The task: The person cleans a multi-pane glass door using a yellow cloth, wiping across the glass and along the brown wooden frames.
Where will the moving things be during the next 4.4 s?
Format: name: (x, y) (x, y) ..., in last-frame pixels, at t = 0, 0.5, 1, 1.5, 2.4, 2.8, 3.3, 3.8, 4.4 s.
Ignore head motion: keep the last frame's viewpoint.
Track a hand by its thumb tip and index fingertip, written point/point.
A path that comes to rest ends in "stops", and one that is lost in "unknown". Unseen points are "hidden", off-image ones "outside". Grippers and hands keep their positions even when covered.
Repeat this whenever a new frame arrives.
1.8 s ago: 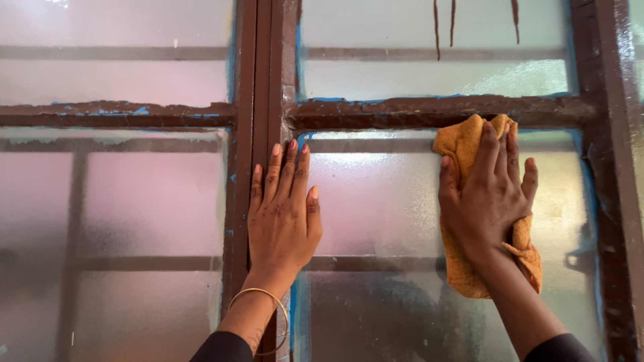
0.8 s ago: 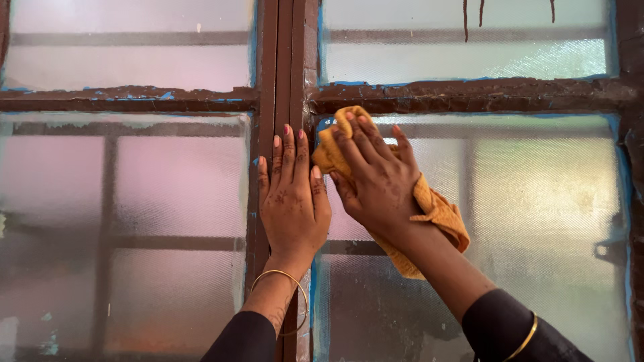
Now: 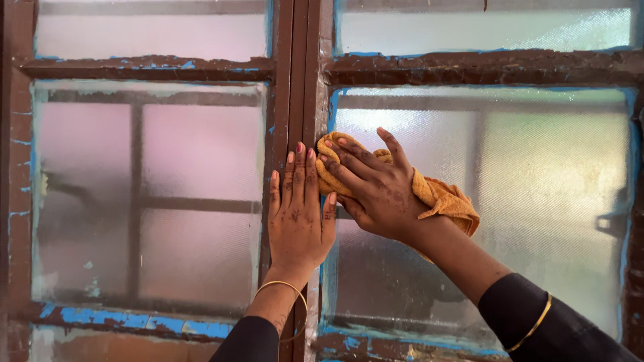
yellow cloth: (396, 189) (395, 210) (394, 218) (390, 269) (425, 302) (490, 197) (489, 257) (517, 327) (567, 193)
left hand: (330, 193)/(308, 153) (325, 216)/(308, 175) (322, 219)/(308, 180) (317, 274)/(302, 235) (313, 283)/(310, 242) (315, 282)/(311, 242) (371, 284)/(365, 243) (430, 254)/(430, 211) (435, 240)/(432, 200)
right hand: (340, 195)/(329, 160) (338, 215)/(325, 181) (338, 226)/(325, 194) (339, 284)/(321, 246) (378, 337)/(345, 317) (422, 202)/(403, 164) (436, 265)/(412, 235) (461, 354)/(437, 352) (500, 182)/(489, 149)

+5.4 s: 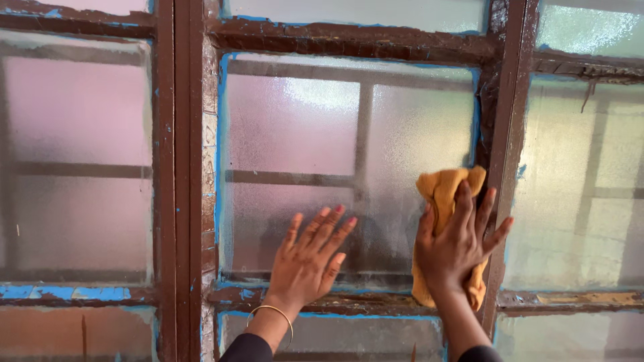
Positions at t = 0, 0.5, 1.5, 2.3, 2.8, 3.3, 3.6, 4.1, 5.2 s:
yellow cloth: (450, 237) (424, 253) (341, 146) (412, 128) (415, 128) (414, 129) (414, 129) (321, 110) (178, 47)
left hand: (342, 252)/(349, 216) (314, 236)/(291, 201) (298, 232)/(271, 201) (299, 232)/(273, 200) (277, 150)/(271, 106) (212, 77)/(203, 33) (202, 79)/(189, 36) (205, 80)/(168, 32) (71, 49)/(36, 1)
right hand: (431, 205)/(465, 183) (402, 222)/(427, 199) (288, 154)/(284, 109) (376, 103)/(408, 70) (383, 102)/(416, 75) (383, 103)/(415, 78) (389, 103)/(420, 82) (298, 74)/(323, 56) (119, 19)/outside

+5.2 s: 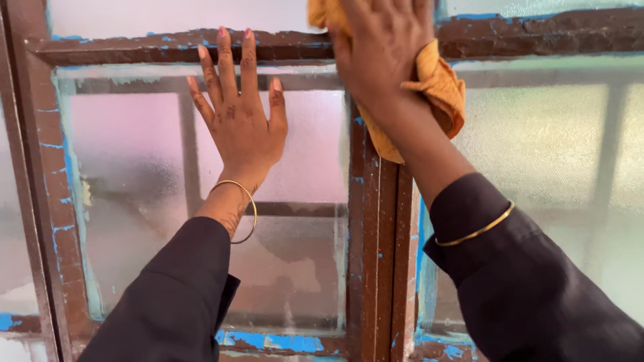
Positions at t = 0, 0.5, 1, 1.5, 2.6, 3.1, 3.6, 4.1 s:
yellow cloth: (392, 65) (359, 97) (210, 95) (124, 86) (296, 118) (294, 116) (299, 130) (273, 146)
left hand: (271, 80)/(244, 31) (103, 67)/(82, 19) (55, 85)/(18, 35) (45, 92)/(11, 39) (36, 98)/(16, 55) (37, 99)/(18, 58) (39, 106)/(15, 61) (43, 145)/(20, 99)
right hand: (328, 40)/outside (299, 74)/(307, 32) (157, 79)/(139, 32) (54, 98)/(39, 56) (251, 89)/(258, 47) (259, 98)/(263, 54) (268, 102)/(279, 63) (256, 106)/(277, 79)

